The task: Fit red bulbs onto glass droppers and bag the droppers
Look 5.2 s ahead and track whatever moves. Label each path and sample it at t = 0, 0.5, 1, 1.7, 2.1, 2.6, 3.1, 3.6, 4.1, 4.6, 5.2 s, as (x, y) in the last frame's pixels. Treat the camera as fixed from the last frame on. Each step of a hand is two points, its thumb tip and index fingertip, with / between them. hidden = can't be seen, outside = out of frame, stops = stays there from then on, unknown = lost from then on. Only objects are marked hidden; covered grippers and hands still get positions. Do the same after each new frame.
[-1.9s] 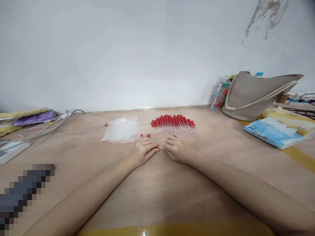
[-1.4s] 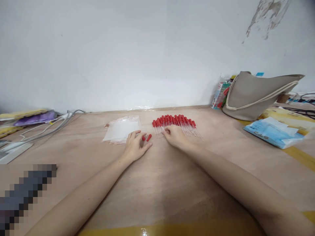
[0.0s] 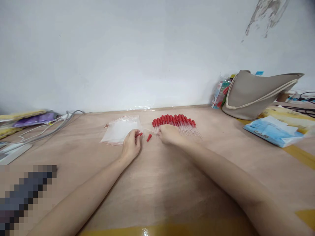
red rubber bulb: (140, 134) (150, 140) (154, 142) (156, 145) (157, 147) (157, 146) (153, 123) (149, 126) stops
clear glass dropper tube: (156, 134) (161, 146) (163, 141) (162, 145) (163, 145) (162, 145) (157, 131) hidden hidden hidden hidden
red rubber bulb: (149, 138) (149, 138) (149, 138) (149, 138) (149, 138) (149, 138) (149, 138) (149, 139) (152, 140) (156, 142) (174, 144)
clear glass dropper tube: hidden hidden hidden hidden hidden hidden hidden (143, 132) (143, 133) (141, 131) (161, 143)
left hand: (139, 136)/(140, 132) (149, 142)/(153, 137) (154, 144)/(156, 138) (157, 146)/(158, 146) (159, 149)/(159, 147) (158, 149)/(160, 146) (147, 138)/(147, 133) (142, 138)/(142, 140) (139, 138)/(139, 135) (137, 136)/(140, 134) (155, 147)/(159, 144)
right hand: (158, 134)/(160, 136) (167, 145)/(168, 144) (168, 142)/(166, 141) (167, 143)/(165, 145) (166, 145)/(166, 147) (164, 145)/(164, 149) (161, 125)/(159, 126) (148, 130)/(151, 131) (145, 140)/(146, 139) (153, 144)/(155, 143) (171, 146)/(167, 144)

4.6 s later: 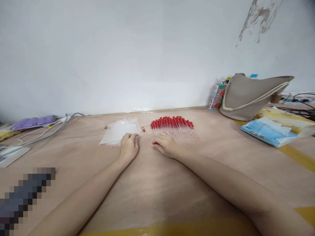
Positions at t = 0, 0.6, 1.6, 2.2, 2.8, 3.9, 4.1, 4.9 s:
red rubber bulb: (154, 143) (170, 145) (172, 148) (173, 144) (173, 147) (143, 123) (147, 126) (149, 126)
clear glass dropper tube: (140, 133) (160, 145) (163, 148) (163, 146) (164, 149) (140, 131) (148, 134) (152, 134)
left hand: (136, 138)/(139, 136) (153, 148)/(158, 145) (155, 151)/(162, 146) (154, 149)/(161, 144) (157, 152)/(161, 147) (140, 133)/(140, 134) (146, 131)/(145, 135) (124, 132)/(117, 132)
right hand: (152, 146)/(153, 145) (170, 148)/(165, 145) (170, 150)/(168, 150) (169, 147)/(167, 145) (170, 149)/(169, 148) (177, 139)/(175, 132) (176, 141)/(173, 135) (175, 142)/(172, 138)

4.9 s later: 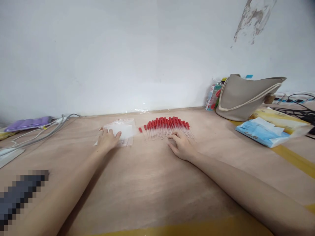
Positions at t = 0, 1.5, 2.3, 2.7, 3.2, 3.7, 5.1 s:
clear plastic zip bag: (113, 134) (178, 165) (162, 152) (162, 153) (163, 153) (165, 154) (162, 152)
left hand: (120, 133)/(113, 134) (159, 155)/(162, 150) (154, 148)/(151, 145) (152, 150)/(154, 148) (153, 149)/(153, 148) (154, 156)/(158, 155) (142, 127)/(140, 125)
right hand: (170, 143)/(168, 139) (177, 148)/(173, 148) (165, 161)/(162, 146) (166, 162)/(161, 147) (166, 162)/(161, 148) (167, 163)/(162, 149) (169, 164)/(163, 143)

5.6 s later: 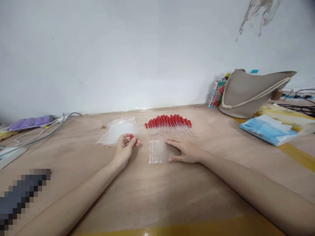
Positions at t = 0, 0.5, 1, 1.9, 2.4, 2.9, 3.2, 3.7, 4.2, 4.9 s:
red rubber bulb: (132, 137) (148, 151) (155, 151) (158, 153) stops
clear glass dropper tube: (143, 145) (159, 154) (165, 152) (169, 153) stops
red rubber bulb: (146, 125) (146, 125) (146, 125) (146, 125) (146, 125) (145, 124) (128, 130) (140, 143) (153, 151) (156, 155)
clear glass dropper tube: (149, 133) (149, 133) (149, 133) (149, 133) (149, 133) (147, 133) (138, 141) (151, 149) (165, 151) (167, 153)
left hand: (138, 138)/(133, 135) (149, 155)/(148, 150) (154, 153)/(152, 150) (156, 154)/(155, 154) (144, 131)/(141, 130) (149, 122)/(147, 120) (130, 130)/(129, 125) (142, 145)/(141, 141) (152, 153)/(152, 149) (155, 160)/(159, 153)
right hand: (170, 162)/(165, 141) (170, 162)/(164, 142) (171, 162)/(165, 141) (177, 161)/(169, 142) stops

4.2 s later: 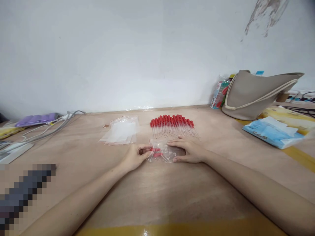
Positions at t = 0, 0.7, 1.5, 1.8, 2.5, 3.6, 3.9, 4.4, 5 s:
glass dropper with red bulb: (152, 128) (152, 128) (153, 128) (152, 126) (136, 141) (160, 156) stops
glass dropper with red bulb: hidden hidden hidden hidden (153, 128) (153, 128) (153, 128) (152, 127) (134, 143)
left hand: (153, 153)/(154, 148) (156, 159)/(160, 152) (155, 123)/(152, 122) (152, 113)/(151, 112) (131, 136)/(127, 136) (150, 157)/(149, 154) (145, 137)/(144, 136) (151, 114)/(150, 114) (127, 134)/(125, 135)

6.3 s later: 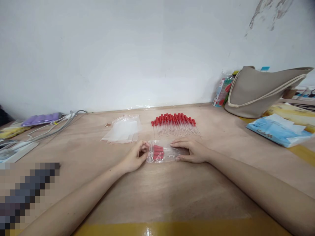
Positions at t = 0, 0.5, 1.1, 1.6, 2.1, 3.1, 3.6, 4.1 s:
glass dropper with red bulb: (154, 128) (153, 127) (132, 136) (134, 141) (132, 147) (147, 148) (149, 145) (148, 149)
left hand: (150, 153)/(149, 148) (155, 127)/(152, 123) (132, 134)/(125, 123) (136, 141)/(127, 137) (134, 142)/(130, 139) (145, 149)/(144, 140) (147, 146)/(143, 143) (145, 149)/(143, 148)

